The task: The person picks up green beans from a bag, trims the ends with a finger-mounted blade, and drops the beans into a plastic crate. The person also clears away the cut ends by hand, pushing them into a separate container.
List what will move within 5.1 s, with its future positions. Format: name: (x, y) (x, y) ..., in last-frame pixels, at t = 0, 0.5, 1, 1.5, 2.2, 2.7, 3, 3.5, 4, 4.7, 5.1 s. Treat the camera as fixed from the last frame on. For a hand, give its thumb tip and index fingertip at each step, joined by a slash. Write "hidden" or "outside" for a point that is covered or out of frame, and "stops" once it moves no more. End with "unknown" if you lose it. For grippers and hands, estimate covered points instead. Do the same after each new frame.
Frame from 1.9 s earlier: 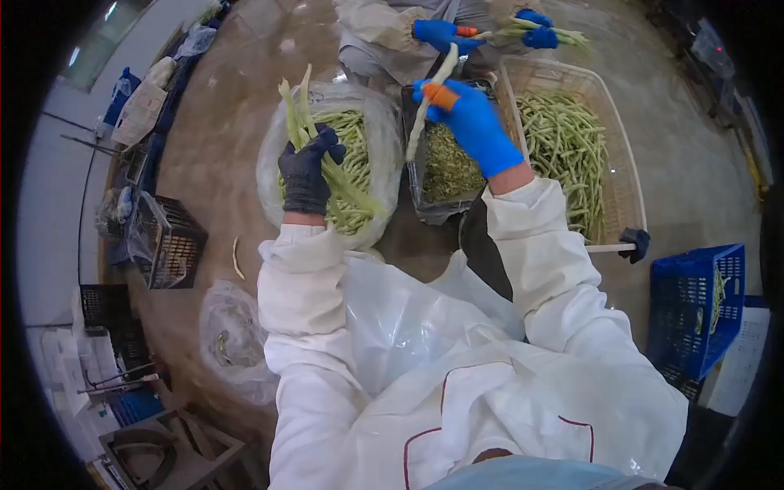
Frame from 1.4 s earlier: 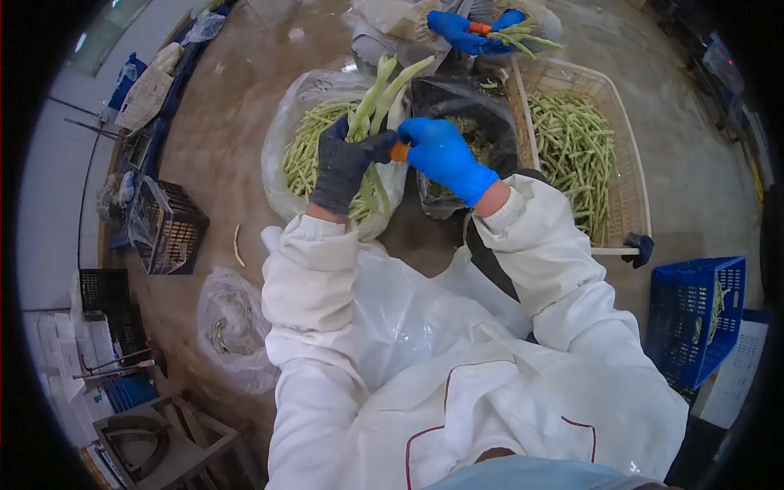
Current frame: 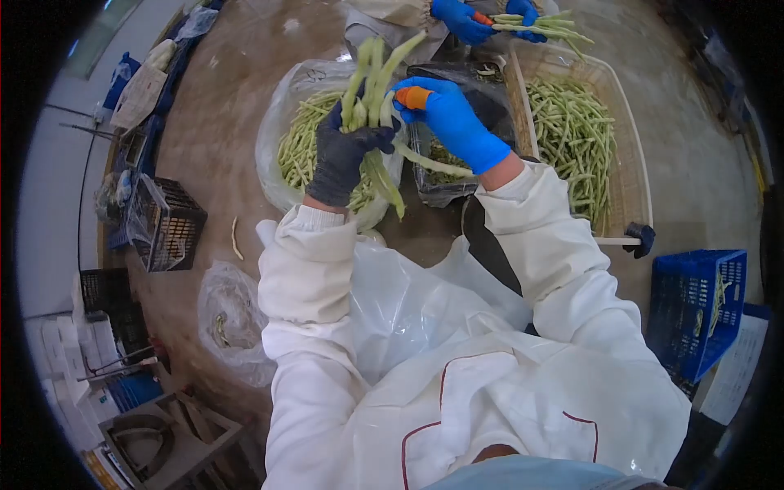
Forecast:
bunch of green beans: (369, 118) (218, 150) (238, 136) (364, 101) (352, 101) (231, 154) (264, 144) (265, 141) (276, 143) (269, 118) (310, 118)
long pale green bean: (410, 152) (288, 126) (305, 123) (384, 108) (384, 103) (240, 123) (279, 108) (297, 109) (317, 145) (329, 137) (379, 145)
left hand: (386, 133)/(374, 96) (228, 139)/(209, 125) (256, 125)/(233, 109) (379, 123)/(362, 85) (370, 119)/(357, 88) (200, 147)/(206, 108) (234, 123)/(243, 89) (249, 119)/(246, 104) (288, 130)/(288, 106) (300, 127)/(283, 114) (343, 122)/(328, 93)
right hand: (405, 101)/(393, 95) (482, 83)/(487, 83) (439, 98)/(434, 81) (398, 117)/(397, 106) (413, 103)/(400, 90) (458, 98)/(451, 87) (382, 133)/(363, 124) (386, 129)/(382, 122) (394, 147)/(383, 143) (385, 118)/(375, 121) (382, 114)/(370, 113)

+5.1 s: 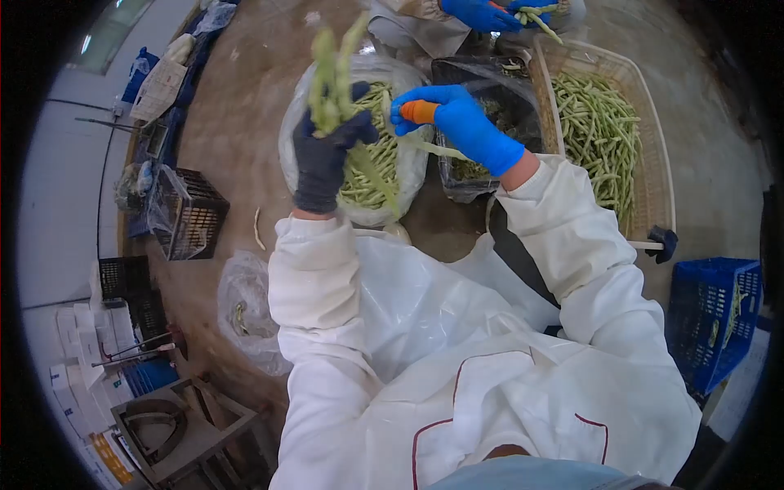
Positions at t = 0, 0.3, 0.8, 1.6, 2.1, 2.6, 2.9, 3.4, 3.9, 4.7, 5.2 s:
bunch of green beans: (333, 113) (344, 123) (264, 155) (319, 133) (303, 143) (325, 141) (339, 144) (307, 139) (352, 126) (372, 114) (263, 141)
long pale green bean: (404, 141) (359, 136) (304, 133) (358, 123) (338, 122) (358, 144) (371, 149) (411, 123) hidden hidden hidden
left hand: (367, 117)/(351, 87) (361, 116)/(349, 86) (260, 130)/(262, 115) (327, 111)/(329, 94) (290, 115)/(293, 102) (336, 123)/(337, 108) (355, 131)/(356, 112) (309, 116)/(307, 94) (373, 129)/(375, 109) (390, 134)/(375, 112) (251, 124)/(245, 113)
right hand: (408, 109)/(394, 108) (396, 124)/(381, 114) (478, 93)/(474, 76) (408, 142)/(395, 135) (407, 151)/(402, 146) (403, 180)/(400, 174) (453, 88)/(444, 64) (451, 135)/(443, 119) (456, 55)/(445, 18) (430, 73)/(421, 61) (495, 84)/(498, 78)

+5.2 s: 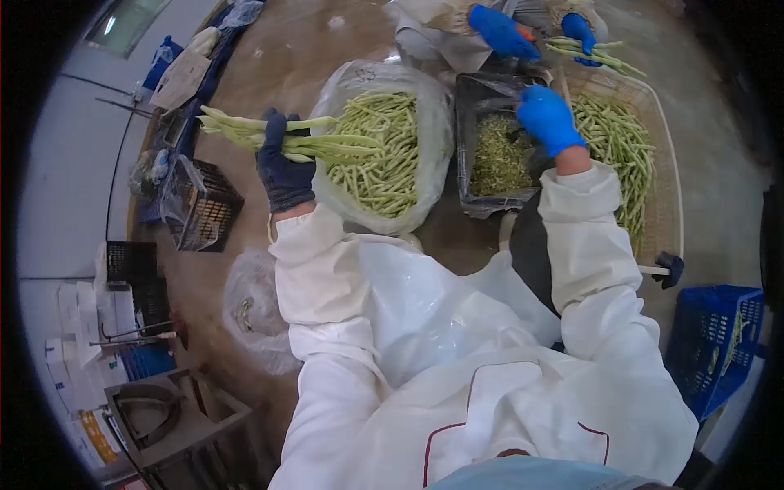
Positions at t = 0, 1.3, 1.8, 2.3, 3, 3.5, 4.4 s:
bunch of green beans: (292, 141) (393, 147) (407, 139) (414, 149) (397, 136) (368, 140) (412, 138)
left hand: (281, 123)/(275, 112) (408, 149)/(412, 129) (414, 145)/(420, 122) (424, 162)/(425, 139) (413, 133)/(417, 98) (372, 125)/(377, 102) (430, 148)/(428, 136)
right hand: (520, 105)/(522, 99) (515, 62)/(516, 53) (492, 88)/(480, 69) (478, 93)/(471, 86) (453, 111)/(441, 114) (506, 123)/(503, 112) (462, 98)/(456, 98)

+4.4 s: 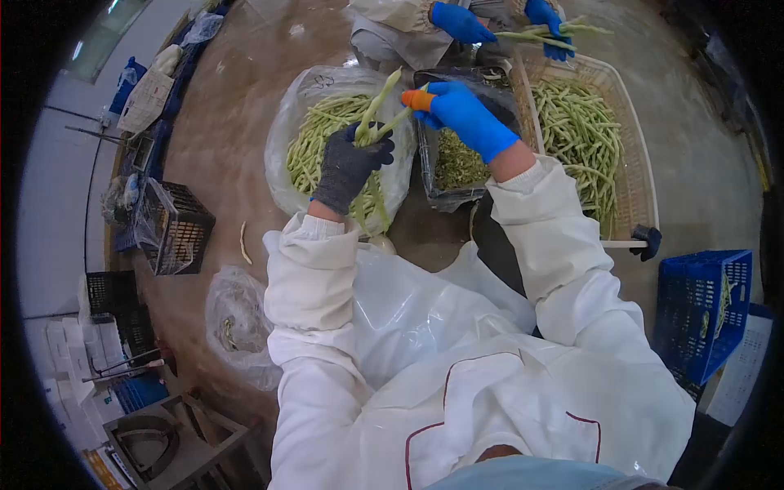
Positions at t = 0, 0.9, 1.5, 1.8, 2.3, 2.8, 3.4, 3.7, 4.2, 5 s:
bunch of green beans: (369, 137) (356, 133) (321, 150) (312, 158) (344, 132) (360, 130) (294, 157) (343, 150) (334, 145) (345, 135)
left hand: (387, 146)/(386, 134) (364, 150)/(353, 131) (334, 124)/(335, 107) (290, 135)/(292, 107) (366, 143)/(363, 120) (362, 142)/(361, 129) (278, 131)/(277, 110) (345, 119)/(351, 95) (342, 117)/(341, 101) (377, 140)/(376, 130)
right hand: (415, 93)/(411, 93) (405, 129)/(394, 122) (424, 121)/(409, 119) (413, 121)/(397, 96) (406, 131)/(400, 123) (415, 129)/(402, 122) (451, 112)/(447, 97) (407, 137)/(396, 120) (420, 146)/(413, 121) (399, 145)/(395, 124)

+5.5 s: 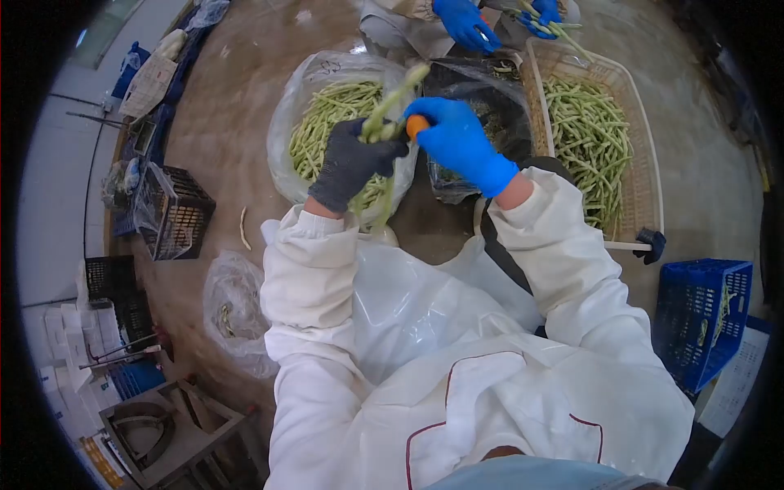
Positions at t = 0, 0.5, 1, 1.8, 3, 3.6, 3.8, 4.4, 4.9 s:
bunch of green beans: (380, 125) (265, 144) (315, 111) (365, 120) (347, 130) (348, 130) (368, 121) (395, 137) (328, 121)
left hand: (398, 143)/(398, 135) (258, 119)/(254, 109) (339, 114)/(333, 96) (381, 136)/(379, 118) (349, 101)/(354, 82) (371, 108)/(370, 92) (394, 134)/(395, 115) (407, 159)/(407, 140) (352, 108)/(351, 92)
right hand: (413, 134)/(407, 125) (453, 111)/(450, 91) (417, 131)/(415, 119) (425, 125)/(411, 117) (480, 116)/(479, 84) (396, 170)/(404, 158) (410, 138)/(408, 114) (428, 142)/(420, 133) (448, 117)/(443, 114)

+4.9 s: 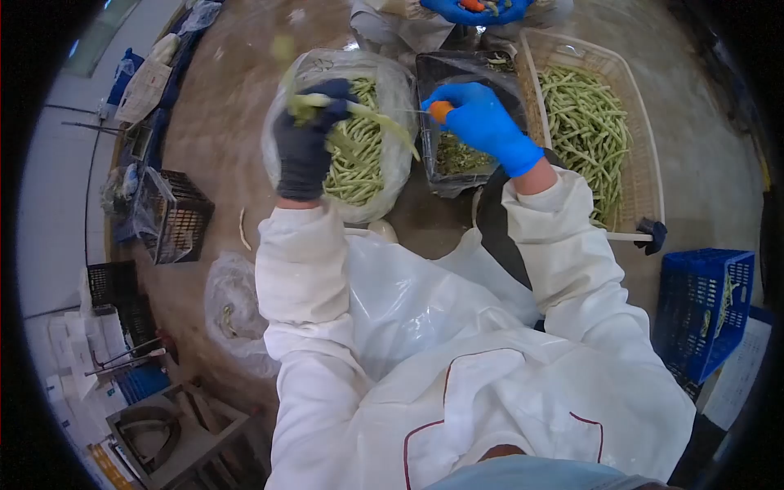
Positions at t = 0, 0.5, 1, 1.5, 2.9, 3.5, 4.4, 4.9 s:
bunch of green beans: (316, 120) (289, 127) (297, 122) (324, 110) (293, 127) (385, 112) (371, 119) (382, 122)
left hand: (339, 106)/(338, 90) (289, 107)/(286, 87) (298, 101)/(295, 85) (352, 113)/(341, 90) (291, 104)/(294, 88) (406, 129)/(407, 112) (369, 132)/(362, 116) (396, 138)/(398, 124)
right hand: (438, 111)/(433, 108) (424, 111)/(415, 86) (428, 105)/(417, 89) (432, 119)/(424, 106) (423, 105)/(419, 76) (447, 72)/(446, 57) (430, 110)/(419, 94) (422, 108)/(411, 105)

